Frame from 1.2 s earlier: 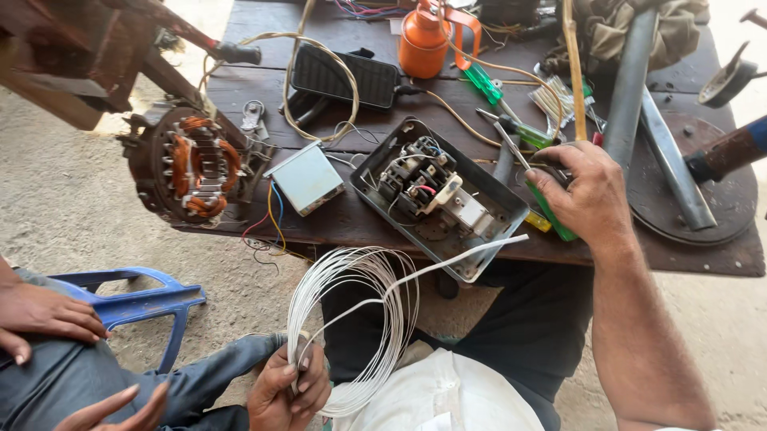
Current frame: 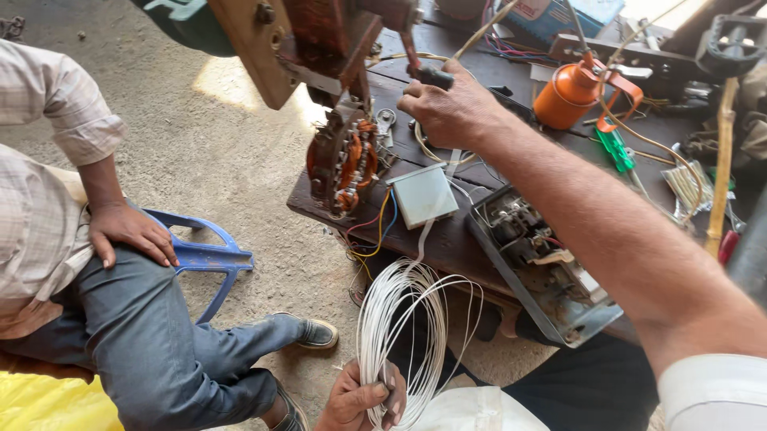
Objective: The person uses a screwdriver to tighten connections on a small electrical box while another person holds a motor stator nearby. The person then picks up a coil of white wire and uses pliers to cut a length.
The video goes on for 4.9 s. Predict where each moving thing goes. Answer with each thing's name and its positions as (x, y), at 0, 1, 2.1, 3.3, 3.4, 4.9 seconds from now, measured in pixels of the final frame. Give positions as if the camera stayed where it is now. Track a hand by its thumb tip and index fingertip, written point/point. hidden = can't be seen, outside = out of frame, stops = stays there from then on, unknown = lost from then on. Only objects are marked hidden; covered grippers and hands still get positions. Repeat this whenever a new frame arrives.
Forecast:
coil of white wire: (403, 339) (397, 337) (410, 340) (418, 347) (420, 347) (474, 327)
large metal cutting pliers: hidden hidden (701, 290) outside (615, 419) (604, 341)
left hand: (379, 386)/(390, 382) (374, 381)/(386, 376) (382, 380)/(393, 373) (420, 367)/(429, 361) (434, 368)/(442, 363) (526, 340)/(528, 339)
right hand: (431, 115)/(413, 107) (414, 109)/(412, 99) outside outside/(683, 430) outside (596, 373)/(622, 380)

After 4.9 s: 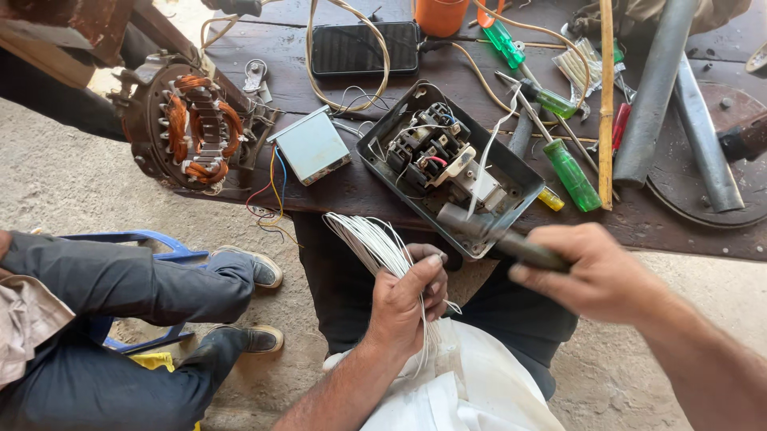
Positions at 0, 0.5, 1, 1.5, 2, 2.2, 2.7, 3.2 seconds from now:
coil of white wire: (386, 266) (344, 282) (340, 296) (369, 302) (405, 320) (397, 328) (370, 341) (395, 335)
large metal cutting pliers: (509, 243) (572, 145) (576, 123) stops
short length of white wire: (491, 144) (523, 103) (582, 24) stops
left hand: (437, 264)/(442, 263) (382, 299)/(391, 296) (375, 317)/(382, 314) (393, 353)/(402, 321) (404, 352)/(402, 351) (391, 347)/(374, 321) (355, 331)/(367, 332) (358, 334)/(366, 337)
right hand: (510, 276)/(538, 275) (582, 176)/(582, 175) (468, 276)/(467, 251) (405, 362)/(395, 348) (418, 280)/(416, 272) (406, 275)/(411, 272) (385, 329)/(354, 296) (357, 324)/(372, 291)

